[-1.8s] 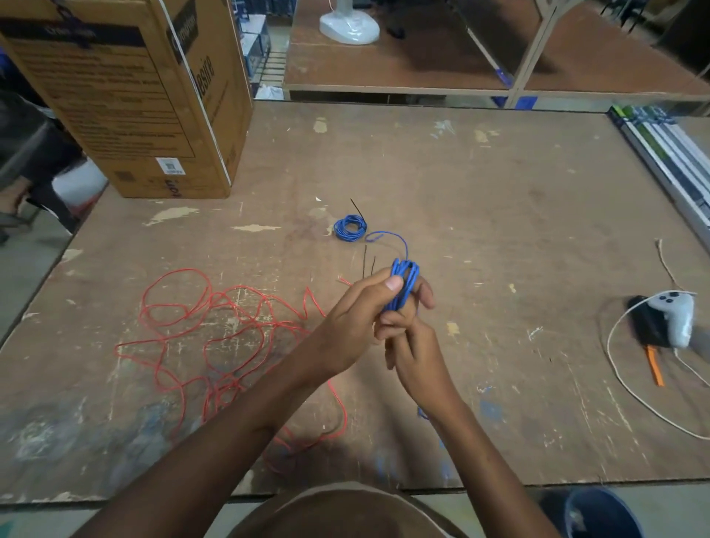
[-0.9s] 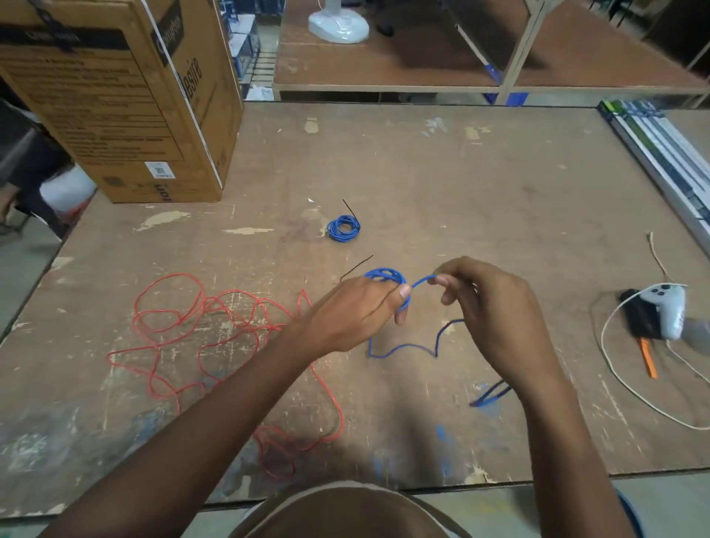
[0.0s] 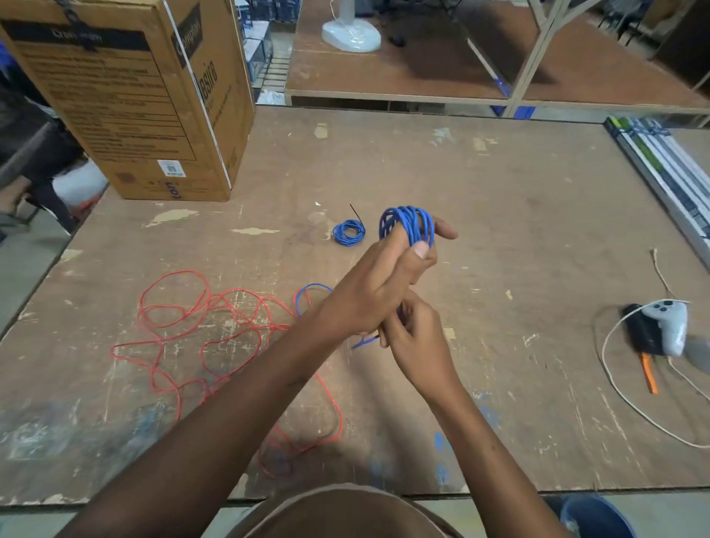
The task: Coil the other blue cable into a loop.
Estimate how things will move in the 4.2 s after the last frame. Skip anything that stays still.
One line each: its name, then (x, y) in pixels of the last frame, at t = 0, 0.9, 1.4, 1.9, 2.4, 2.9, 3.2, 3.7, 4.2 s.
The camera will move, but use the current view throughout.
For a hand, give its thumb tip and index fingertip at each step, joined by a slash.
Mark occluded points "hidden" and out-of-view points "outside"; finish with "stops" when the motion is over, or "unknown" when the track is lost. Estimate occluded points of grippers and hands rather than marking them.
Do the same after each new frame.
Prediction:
blue cable: (407, 226) (389, 284) (364, 250) (342, 248) (380, 311) (385, 286) (368, 242) (351, 236) (356, 265)
left hand: (417, 237)/(431, 247) (404, 293)/(377, 316) (377, 246)/(380, 278) (368, 248)/(363, 273) (402, 331)/(373, 349) (384, 260)/(381, 302) (367, 215)/(389, 250) (371, 234)/(389, 237) (373, 268)/(362, 283)
right hand: (388, 301)/(383, 316) (438, 267)/(421, 272) (396, 299)/(376, 286) (404, 284)/(384, 283) (426, 245)/(419, 241) (384, 304)/(377, 307) (371, 309)/(358, 311) (394, 283)/(376, 302) (411, 298)/(384, 275)

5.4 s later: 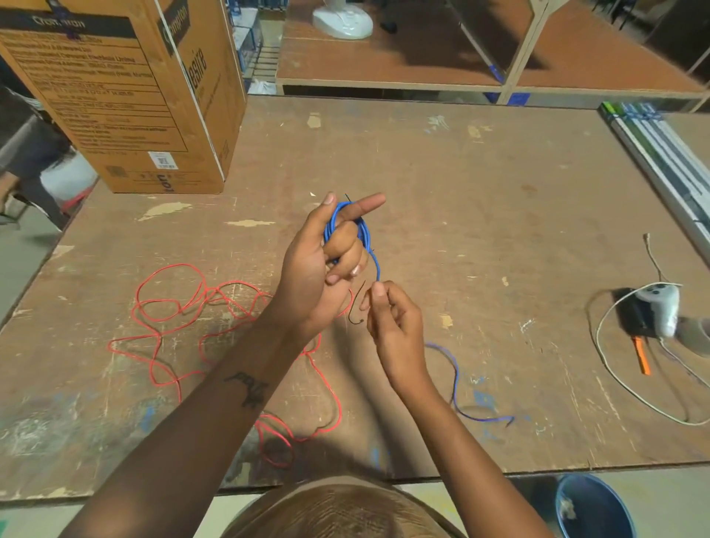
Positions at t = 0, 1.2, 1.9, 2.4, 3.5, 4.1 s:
blue cable: (347, 227) (355, 268) (380, 259) (363, 243) (376, 242) (346, 237)
left hand: (339, 198)/(389, 202) (367, 272)/(364, 287) (380, 235)/(425, 256) (389, 247)/(373, 260) (372, 231)/(402, 231) (342, 224)/(374, 224)
right hand: (381, 281)/(368, 308) (415, 279)/(413, 283) (372, 301)/(359, 315) (392, 291)/(389, 299) (336, 330)/(336, 344) (378, 345)/(365, 344)

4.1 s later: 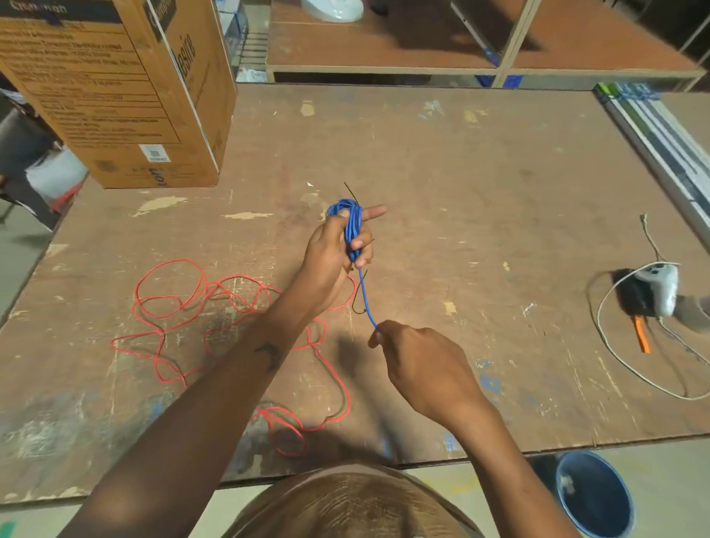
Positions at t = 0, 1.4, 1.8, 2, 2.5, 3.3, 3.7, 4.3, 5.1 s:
blue cable: (351, 226) hidden hidden hidden (370, 288) (373, 282) (367, 281) (363, 280) (366, 271)

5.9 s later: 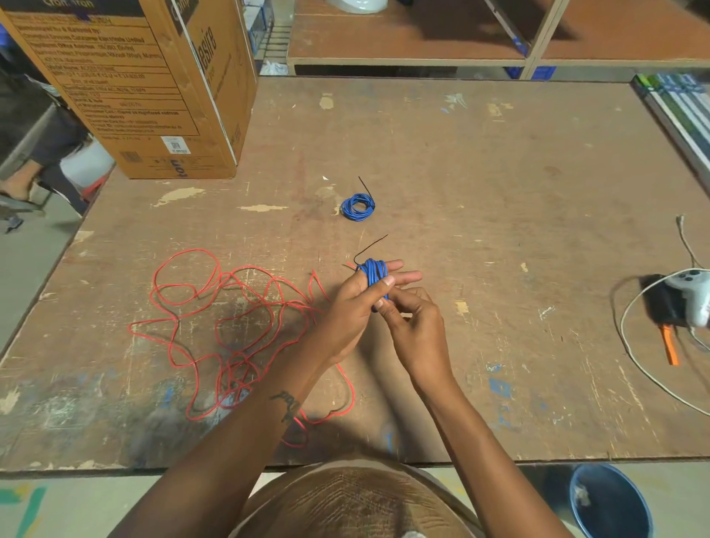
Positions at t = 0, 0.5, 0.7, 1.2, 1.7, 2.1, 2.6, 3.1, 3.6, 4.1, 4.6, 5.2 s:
blue cable: (375, 278) (384, 297) (393, 295) (391, 306) (387, 289) (360, 302) (372, 315) (370, 297) (359, 278) (351, 260) (345, 255) (345, 255)
black zip tie: (369, 246) (369, 246) (369, 246) (369, 246) (369, 246) (369, 246) (369, 246) (369, 246) (369, 246) (369, 246) (373, 236) (378, 223)
left hand: (389, 278)/(396, 267) (392, 294)/(404, 300) (396, 274)/(414, 282) (386, 285)/(406, 292) (369, 271)/(378, 279) (334, 259)/(365, 278) (376, 286)/(359, 305) (366, 261)/(372, 284) (347, 250)/(356, 267) (339, 235)/(335, 260) (332, 232)/(335, 257) (328, 235)/(337, 251)
right hand: (377, 296)/(373, 281) (390, 307)/(383, 302) (393, 308)/(388, 299) (388, 321)/(381, 320) (389, 302)/(383, 297) (361, 311)/(352, 303) (372, 311)/(379, 316) (370, 283)/(368, 290) (364, 263)/(364, 253) (372, 257)/(364, 257) (364, 255)/(364, 257) (368, 234)/(367, 231)

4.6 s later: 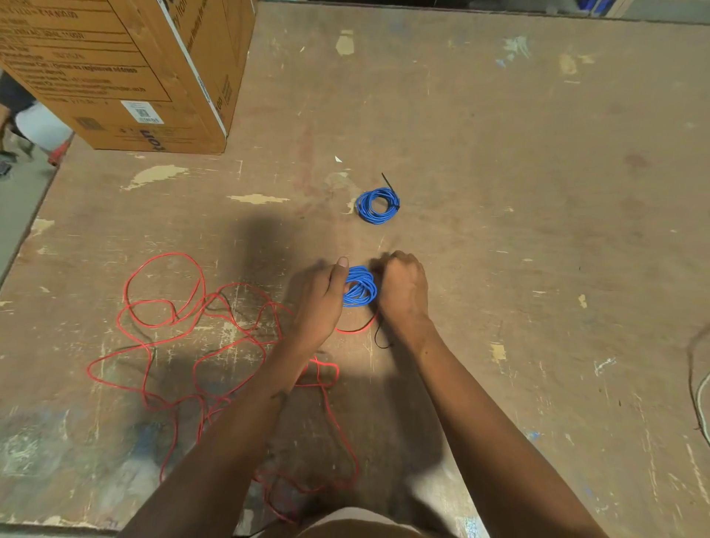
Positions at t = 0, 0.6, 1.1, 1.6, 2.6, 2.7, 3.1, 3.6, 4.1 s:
blue cable: (358, 286) (358, 290) (371, 299) (368, 334) (357, 375) (357, 376) (361, 378) (366, 392) (372, 389)
black zip tie: (396, 254) (404, 245) (399, 307) (362, 310) (359, 339) (360, 342) (365, 345) (376, 358) (374, 345)
left hand: (342, 256)/(345, 285) (336, 263)/(348, 283) (345, 271)/(343, 293) (348, 303)/(358, 303) (351, 329)/(362, 330) (351, 332)/(362, 333) (352, 337)/(363, 335) (367, 348)/(371, 355) (365, 351)/(372, 358)
right hand: (382, 273)/(381, 274) (390, 261)/(389, 256) (373, 323)/(377, 316) (390, 341)/(380, 336) (372, 359)/(368, 353) (374, 361)/(370, 359) (375, 371)/(375, 377) (385, 372)/(384, 370) (383, 364)/(380, 348)

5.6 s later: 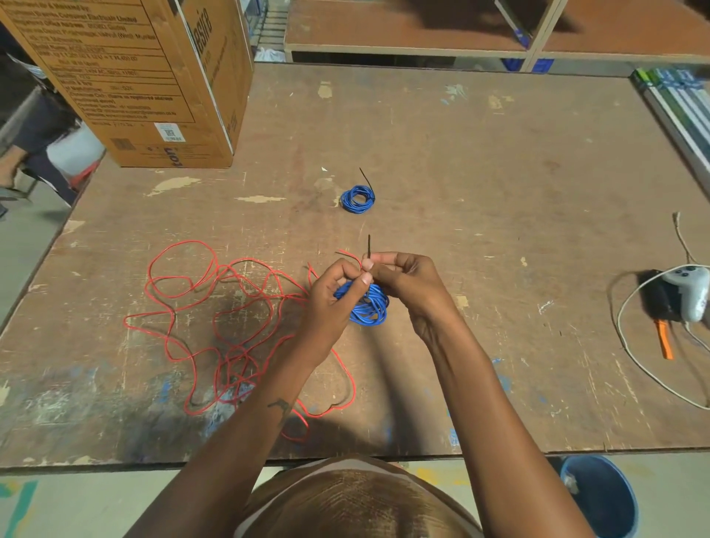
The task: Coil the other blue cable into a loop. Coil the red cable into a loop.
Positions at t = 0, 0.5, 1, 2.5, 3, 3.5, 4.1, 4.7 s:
blue cable: (366, 303) (370, 288) (357, 233) (382, 211) stops
red cable: (236, 331) (236, 331) (236, 331) (236, 331) (278, 349) (255, 335) (251, 331) (282, 328)
black zip tie: (369, 251) (376, 229) (370, 215) (404, 203) (404, 203) (404, 203) (404, 203) hidden
left hand: (368, 274)/(360, 288) (370, 269)/(364, 276) (354, 248)/(361, 230) (298, 270)/(296, 257) (294, 297)/(303, 288) (250, 282)/(241, 252) (227, 248)/(229, 244) (281, 240)/(297, 231)
right hand: (365, 262)/(366, 262) (369, 236)/(371, 240) (361, 221)/(365, 235) (362, 284)/(352, 280) (315, 270)/(315, 273) (315, 243)/(305, 231) (324, 223)/(305, 225) (385, 245)/(381, 197)

